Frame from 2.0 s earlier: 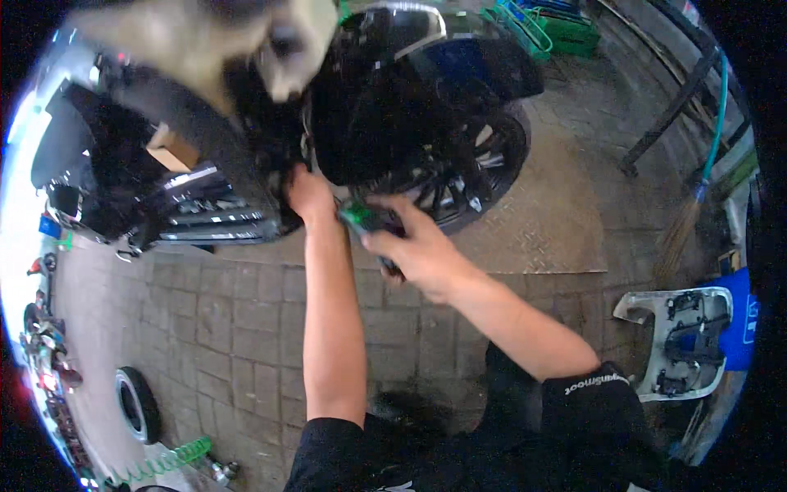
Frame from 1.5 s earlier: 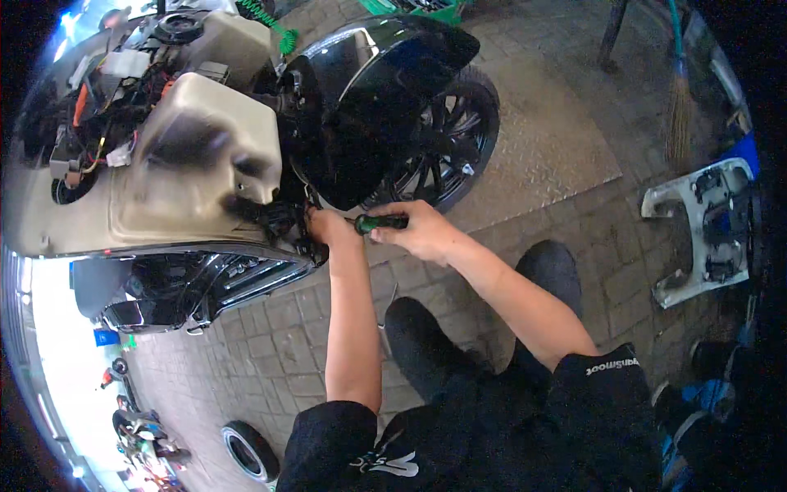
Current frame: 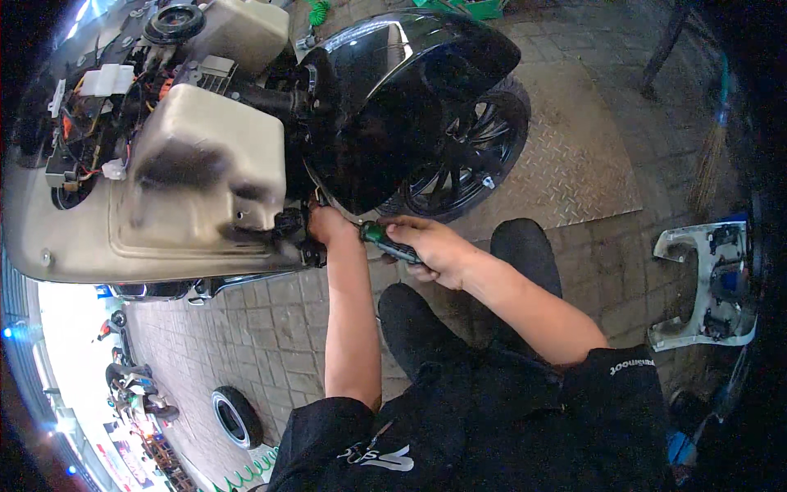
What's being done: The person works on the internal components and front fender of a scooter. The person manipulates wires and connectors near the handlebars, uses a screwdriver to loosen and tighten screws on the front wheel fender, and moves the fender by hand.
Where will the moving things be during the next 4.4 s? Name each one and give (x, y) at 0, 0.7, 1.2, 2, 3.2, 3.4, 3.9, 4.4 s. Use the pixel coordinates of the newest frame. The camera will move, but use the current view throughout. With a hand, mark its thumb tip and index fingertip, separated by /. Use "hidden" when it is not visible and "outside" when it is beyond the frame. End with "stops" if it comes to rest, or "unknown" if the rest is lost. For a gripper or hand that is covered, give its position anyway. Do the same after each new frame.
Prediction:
green and black screwdriver: (374, 234) (384, 231) (377, 235) (378, 215) (380, 228) (375, 229) (379, 224) (368, 234)
left hand: (309, 200)/(317, 201) (315, 203)/(323, 191) (321, 205)/(318, 197) (375, 237)/(339, 211) (379, 232)/(339, 212) (369, 233)/(334, 212) (320, 191)/(331, 190) (306, 207)/(319, 205)
right hand: (388, 228)/(378, 226) (402, 254)/(391, 224) (393, 251)/(387, 214) (390, 227)/(381, 212) (408, 248)/(385, 218) (393, 249)/(375, 217) (393, 232)/(392, 206) (402, 265)/(380, 229)

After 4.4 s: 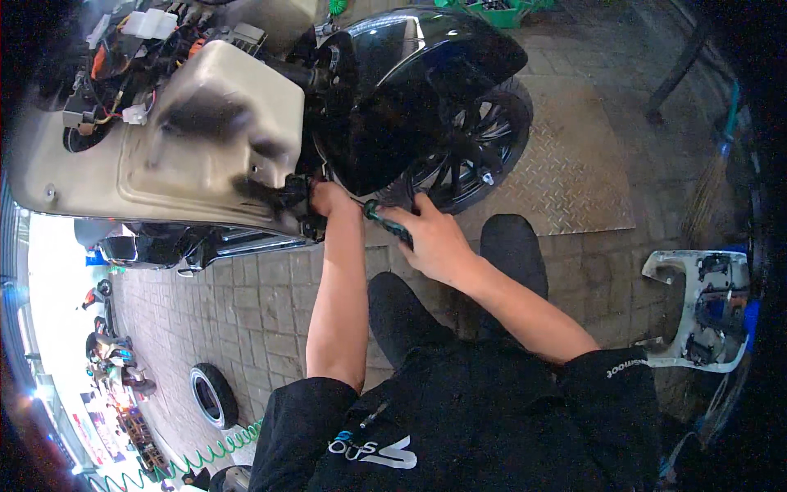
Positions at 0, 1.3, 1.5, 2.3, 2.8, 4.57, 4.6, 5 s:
left hand: (313, 184)/(326, 183) (328, 176)/(332, 178) (328, 177)/(335, 177) (329, 173)/(331, 176) (317, 180)/(326, 177) (336, 174)/(340, 171) stops
right hand: (403, 245)/(386, 208) (400, 234)/(398, 210) (406, 240)/(390, 210) (402, 240)/(397, 214) (385, 240)/(387, 210) (398, 234)/(397, 210) (398, 234)/(396, 212) (408, 241)/(400, 205)

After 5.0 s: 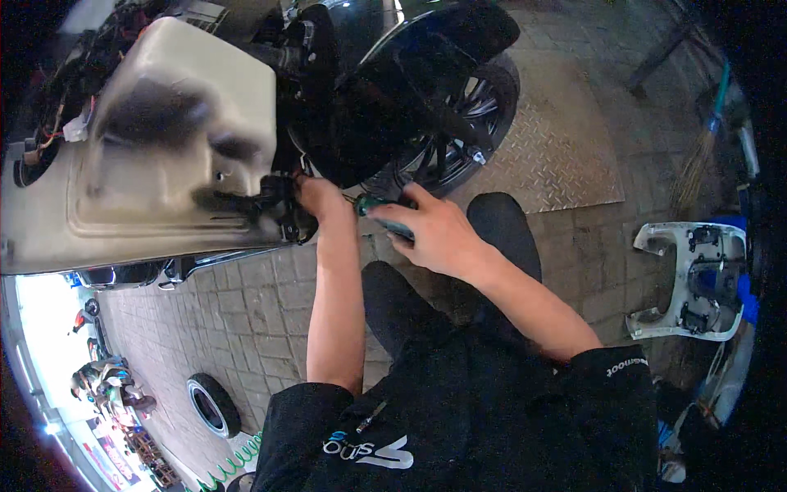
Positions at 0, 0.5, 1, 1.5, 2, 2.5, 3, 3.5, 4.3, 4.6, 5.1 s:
green and black screwdriver: (366, 205) (373, 205) (365, 207) (364, 203) (354, 213) (363, 209) (367, 206) (360, 212) (513, 242) (525, 221) (539, 184)
left hand: (304, 176)/(309, 169) (301, 170)/(306, 166) (297, 173)/(302, 171) (300, 173)/(305, 176) (283, 168)/(292, 162) (296, 168)/(303, 174) (299, 169)/(309, 164) (293, 162)/(303, 154) (277, 157)/(284, 139) (279, 165)/(284, 153) (287, 174)/(288, 171)
right hand: (393, 242)/(380, 203) (397, 225)/(391, 189) (402, 234)/(380, 208) (396, 233)/(370, 215) (395, 241)/(364, 228) (390, 240)/(379, 214) (405, 241)/(382, 213) (395, 241)/(378, 228) (549, 277)/(539, 261) (559, 259)/(553, 237) (580, 219)/(573, 194)

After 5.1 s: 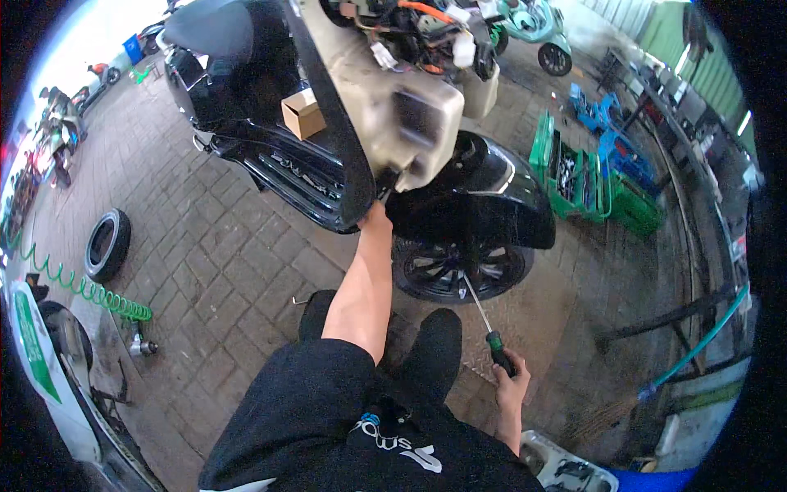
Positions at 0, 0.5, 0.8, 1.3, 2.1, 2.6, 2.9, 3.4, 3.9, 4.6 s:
green and black screwdriver: (489, 331) (499, 342) (501, 384) (510, 374) (508, 382) (485, 403) (478, 389) (443, 482) (632, 398) (541, 179)
glossy black scooter front fender: (476, 197) (476, 197) (476, 197) (476, 197) (476, 197) (476, 197) (476, 197) (476, 197) (476, 197) (500, 201)
left hand: (367, 189)/(365, 188) (368, 188)/(361, 190) (370, 184)/(361, 188) (371, 178)/(358, 184) (385, 196)/(371, 206) (297, 221)/(295, 227) (319, 193)/(310, 188) (331, 223)/(320, 220) (439, 232)/(394, 250) (470, 176)/(450, 190)
right hand: (496, 369)/(503, 352) (500, 372)/(507, 361) (500, 400)/(505, 394) (513, 387)/(516, 380) (511, 394)/(515, 389) (491, 412)/(495, 407) (485, 396)/(483, 395) (456, 486)/(446, 485) (638, 408)/(629, 415) (556, 182)/(548, 186)

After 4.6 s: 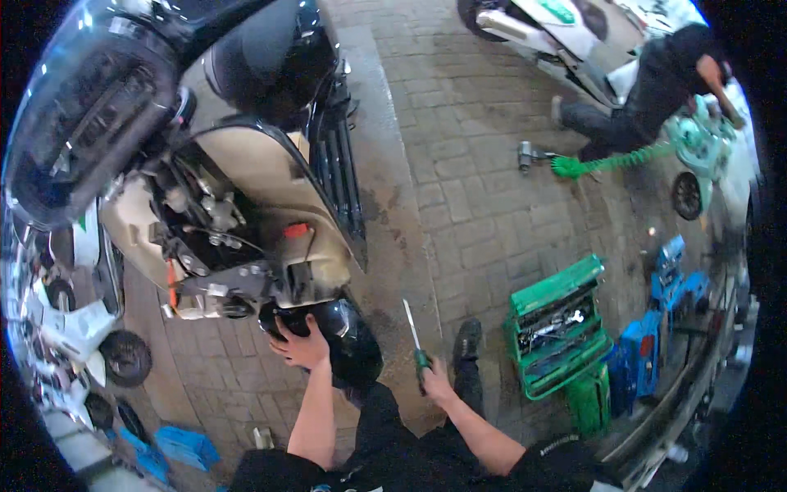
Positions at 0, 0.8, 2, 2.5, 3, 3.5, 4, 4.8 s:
green and black screwdriver: (418, 349) (370, 299) (354, 298) (348, 298) (343, 285) (345, 281) (345, 279) (339, 283)
glossy black scooter front fender: (332, 341) (319, 340) (299, 343) stops
left hand: (308, 317)/(275, 318) (372, 350)/(339, 350) (357, 302)/(348, 287) (313, 277)/(298, 259) (304, 280)/(292, 255) (305, 282)/(295, 253) (306, 280)/(296, 254) (308, 283)/(297, 262)
right hand: (417, 366)/(422, 357) (379, 319)/(378, 295) (358, 316)/(360, 295) (353, 316)/(355, 294) (352, 296)/(348, 279) (353, 288)/(345, 275) (354, 284)/(345, 271) (343, 293)/(341, 273)

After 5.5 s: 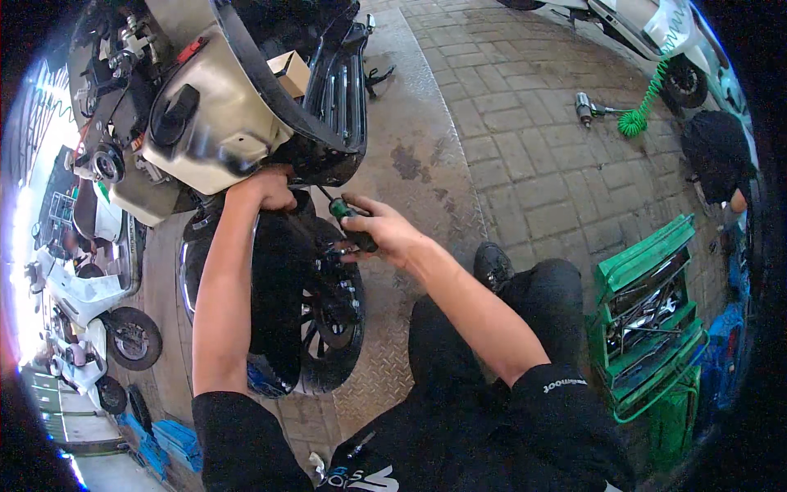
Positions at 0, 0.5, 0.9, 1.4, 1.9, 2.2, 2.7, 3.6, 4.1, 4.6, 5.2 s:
green and black screwdriver: (338, 208) (335, 216) (330, 221) (349, 205) (334, 217) (332, 217) (330, 209) (343, 203) (340, 212) (349, 207) (360, 202)
right hand: (345, 221)/(341, 199) (333, 234)/(337, 209) (332, 244)/(334, 211) (360, 214)/(352, 202) (337, 229)/(337, 215) (329, 233)/(336, 216) (329, 227)/(340, 201) (356, 201)/(359, 196) (345, 242)/(342, 212) (359, 227)/(355, 195) (375, 211)/(365, 204)

